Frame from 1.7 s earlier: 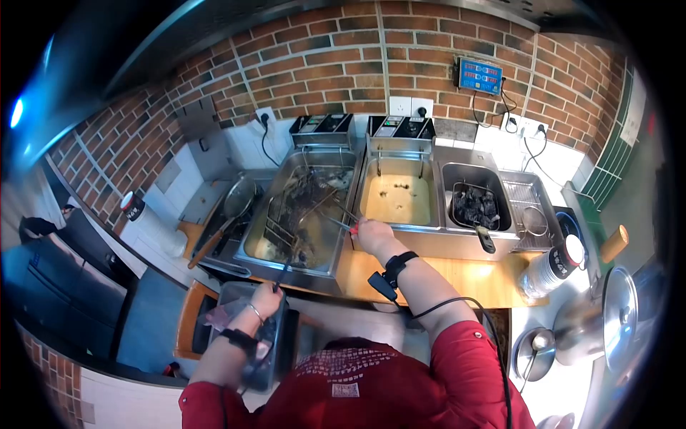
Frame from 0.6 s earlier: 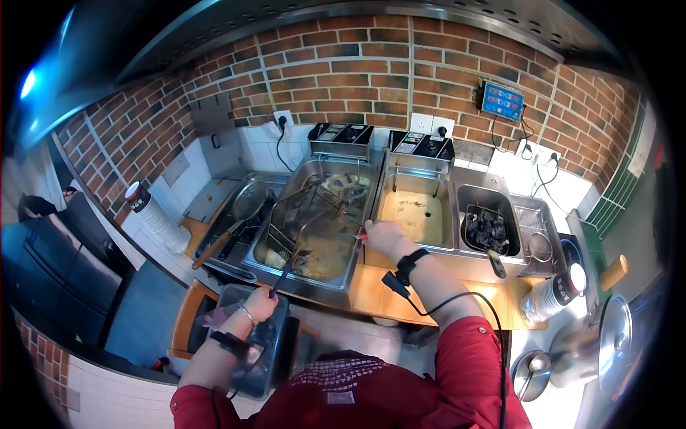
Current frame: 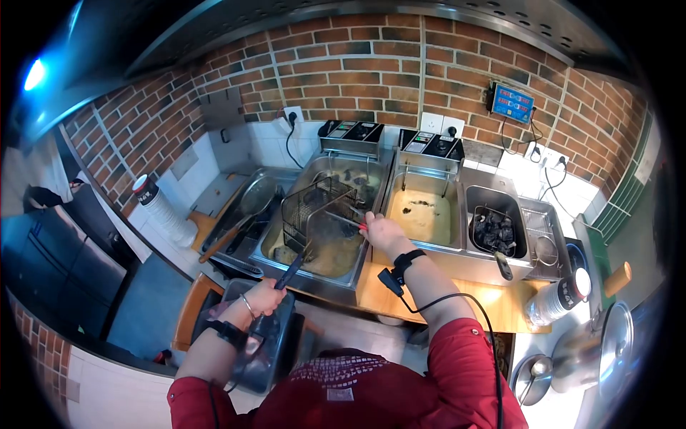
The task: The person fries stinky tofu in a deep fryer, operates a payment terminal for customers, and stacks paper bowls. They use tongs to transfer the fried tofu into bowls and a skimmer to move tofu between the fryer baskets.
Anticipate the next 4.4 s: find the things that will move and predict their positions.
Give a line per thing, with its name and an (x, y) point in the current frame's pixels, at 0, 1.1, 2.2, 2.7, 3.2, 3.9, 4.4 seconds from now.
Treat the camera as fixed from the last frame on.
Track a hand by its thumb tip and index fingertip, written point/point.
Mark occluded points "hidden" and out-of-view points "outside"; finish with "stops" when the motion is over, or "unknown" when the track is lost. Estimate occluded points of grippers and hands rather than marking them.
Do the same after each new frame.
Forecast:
wire fryer basket with blue handle: (317, 214) (322, 215) (316, 211) (326, 207) (332, 210) (315, 194) (311, 170)
metal tongs with red handle: (348, 221) (347, 243) (356, 257) (358, 228) (351, 240) (369, 264) (361, 250)
left hand: (286, 289)/(283, 290) (282, 291)/(279, 292) (272, 282)/(268, 284) (271, 291)/(269, 291) (274, 291)/(274, 291) (283, 277)/(282, 278) (285, 208)/(286, 211)
right hand: (361, 229)/(371, 218) (362, 249)/(364, 242) (379, 269)/(383, 261) (372, 237)/(385, 229) (370, 250)/(379, 241) (392, 273)/(394, 269) (379, 277)/(390, 268)

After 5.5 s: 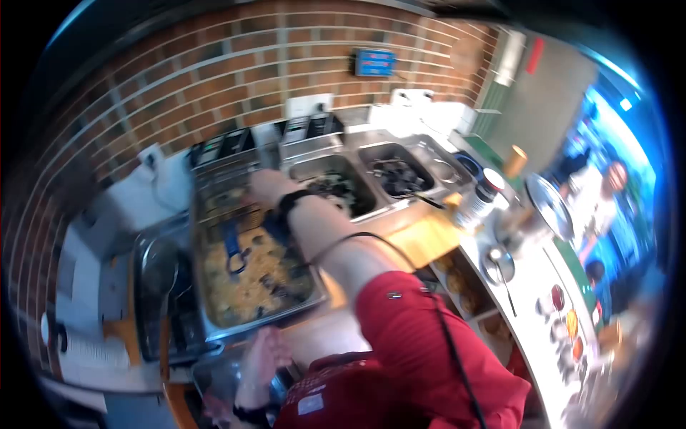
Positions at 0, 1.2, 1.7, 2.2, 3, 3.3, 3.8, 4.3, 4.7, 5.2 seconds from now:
left hand: (262, 327)/(276, 329) (530, 327)/(527, 328) (542, 327)/(539, 328) (540, 327)/(538, 329) (528, 328)/(525, 331) (522, 329)/(519, 331) (539, 331)/(536, 333) (517, 328)/(514, 329) (479, 287)/(477, 289) (448, 255)/(444, 258)
right hand: (249, 198)/(257, 190) (592, 328)/(599, 324) (594, 319)/(600, 309) (596, 319)/(601, 309) (596, 322)/(601, 313) (597, 320)/(602, 312) (596, 326)/(599, 317) (599, 294)/(599, 287) (537, 254)/(534, 242) (496, 187)/(499, 183)

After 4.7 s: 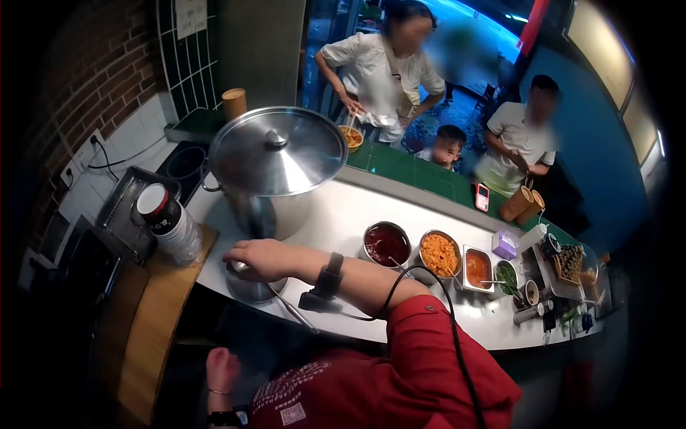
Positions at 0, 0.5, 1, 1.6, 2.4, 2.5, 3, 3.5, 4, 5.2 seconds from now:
black and red paper bowl: (158, 207) (154, 205) (125, 257) (158, 288) (151, 289) (157, 286) stops
black and red paper bowl: hidden hidden (112, 207) (126, 213) (76, 206) (83, 219) (109, 316) (107, 344) (97, 368) (129, 414)
left hand: (222, 346)/(224, 347) (166, 333)/(169, 334) (130, 282)/(140, 283) (155, 300)/(149, 296) (146, 299)/(142, 296) (150, 294)/(146, 294) (137, 344)/(126, 336) (142, 372)/(117, 347) (131, 377)/(106, 359) (142, 416)/(142, 409)
right hand: (245, 276)/(229, 258) (154, 209)/(151, 203) (128, 264)/(119, 260) (151, 217)/(146, 204) (118, 226)/(112, 218) (121, 247)/(118, 237) (145, 324)/(139, 320) (127, 342)/(125, 337) (125, 347)/(117, 337) unknown

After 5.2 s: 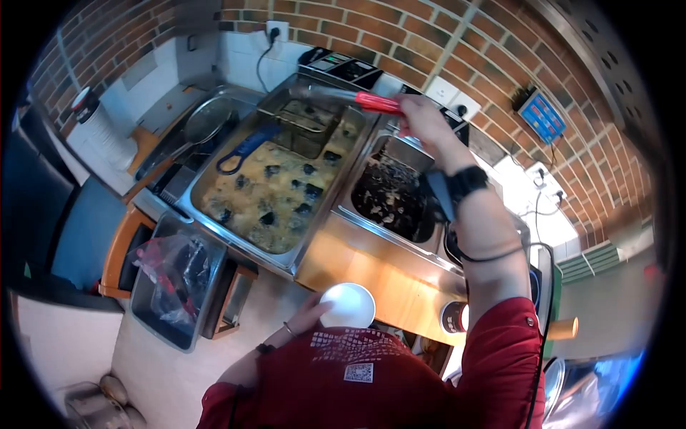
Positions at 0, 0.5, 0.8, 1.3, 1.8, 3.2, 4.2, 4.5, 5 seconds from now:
metal tongs with red handle: (352, 99) (475, 207) (549, 250) (504, 261) (490, 246) (526, 242) (497, 229) (486, 234) (496, 234)
black and red paper bowl: (346, 307) (375, 307) (376, 304) (378, 296) (384, 284) (453, 224) (440, 238) (440, 238) (433, 229)
black fried tofu pieces: hidden hidden hidden hidden hidden (449, 229) (440, 239) (441, 239) (433, 233)
left hand: (330, 302)/(332, 291) (365, 295)/(372, 293) (368, 290)/(374, 291) (370, 282)/(378, 286) (375, 266)/(382, 266) (444, 209)/(444, 213) (428, 222)/(433, 220) (427, 222)/(432, 220) (419, 217)/(424, 215)
right hand: (401, 98)/(392, 96) (499, 266)/(486, 251) (538, 286)/(534, 275) (515, 273)/(526, 273) (496, 255)/(503, 252) (551, 269)/(561, 258) (512, 236)/(518, 225) (500, 243)/(504, 236) (511, 251)/(521, 246)

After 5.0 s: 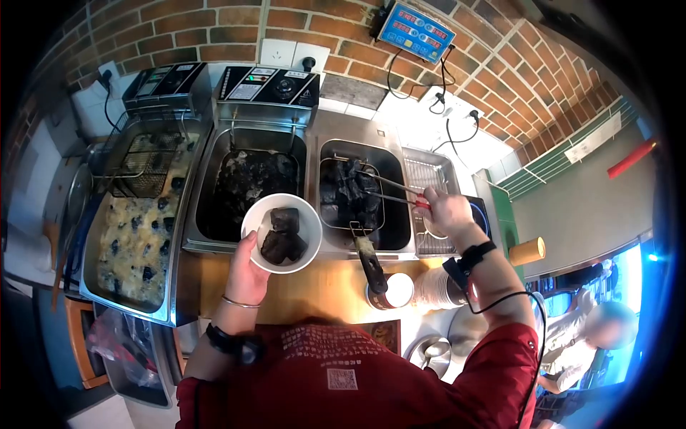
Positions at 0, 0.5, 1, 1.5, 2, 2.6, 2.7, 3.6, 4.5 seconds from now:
metal tongs with red handle: (392, 192) (403, 183) (383, 215) (404, 204) (398, 182) (348, 168) (334, 172) (314, 182) (190, 212)
black and red paper bowl: (281, 233) (282, 212) (314, 213) (300, 206) (291, 194) (140, 192) (125, 227) (173, 317) (188, 350)
black fried tofu pieces: (282, 237) (278, 219) (287, 218) (295, 217) (296, 207) (156, 207) (143, 240) (184, 325) (195, 357)
black fried tofu pieces: (349, 178) (354, 167) (314, 209) (301, 199) (281, 188) (127, 186) (113, 223) (160, 314) (173, 347)
left hand: (251, 229)/(268, 217) (253, 207)/(263, 202) (284, 199)/(295, 202) (265, 196)/(281, 197) (258, 188)/(274, 187) (93, 223)/(113, 185) (84, 262)/(100, 220) (143, 335)/(152, 305) (163, 364)/(170, 336)
right hand: (417, 208)/(431, 196) (430, 206)/(445, 198) (432, 220)/(440, 207) (453, 219)/(470, 194) (436, 199)/(448, 180) (388, 178)/(403, 158) (358, 179)/(371, 155) (346, 193)/(360, 186) (226, 216)/(241, 195)

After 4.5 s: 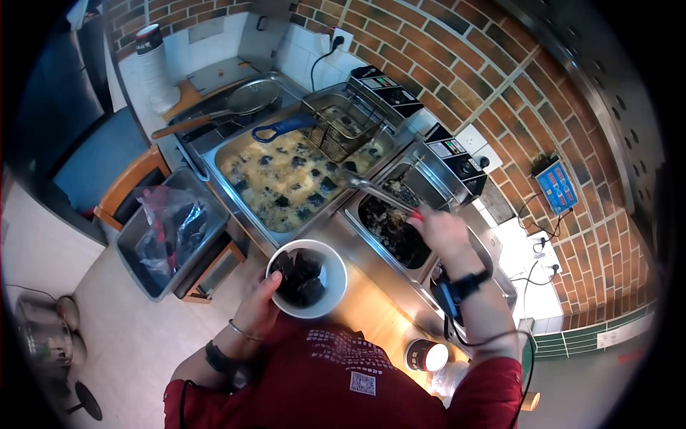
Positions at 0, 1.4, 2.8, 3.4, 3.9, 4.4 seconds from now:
metal tongs with red handle: (386, 196) (361, 193) (483, 295) (489, 293) (503, 286) (447, 292)
black and red paper bowl: (307, 279) (280, 288) (382, 298) (393, 291) (393, 272) (396, 278)
black fried tofu pieces: (307, 287) (279, 296) (378, 306) (396, 288) (398, 268) (399, 271)
black fried tofu pieces: (294, 267) (268, 276) (381, 285) (385, 277) (383, 258) (387, 266)
left hand: (277, 270)/(291, 258) (250, 282)/(265, 271) (369, 274)/(381, 279) (378, 273)/(384, 268) (374, 266)/(380, 248) (383, 269)/(381, 255)
right hand: (412, 219)/(426, 215) (387, 207)/(400, 202) (491, 310)/(497, 314) (499, 310)/(511, 307) (510, 308)/(522, 305) (481, 310)/(493, 301)

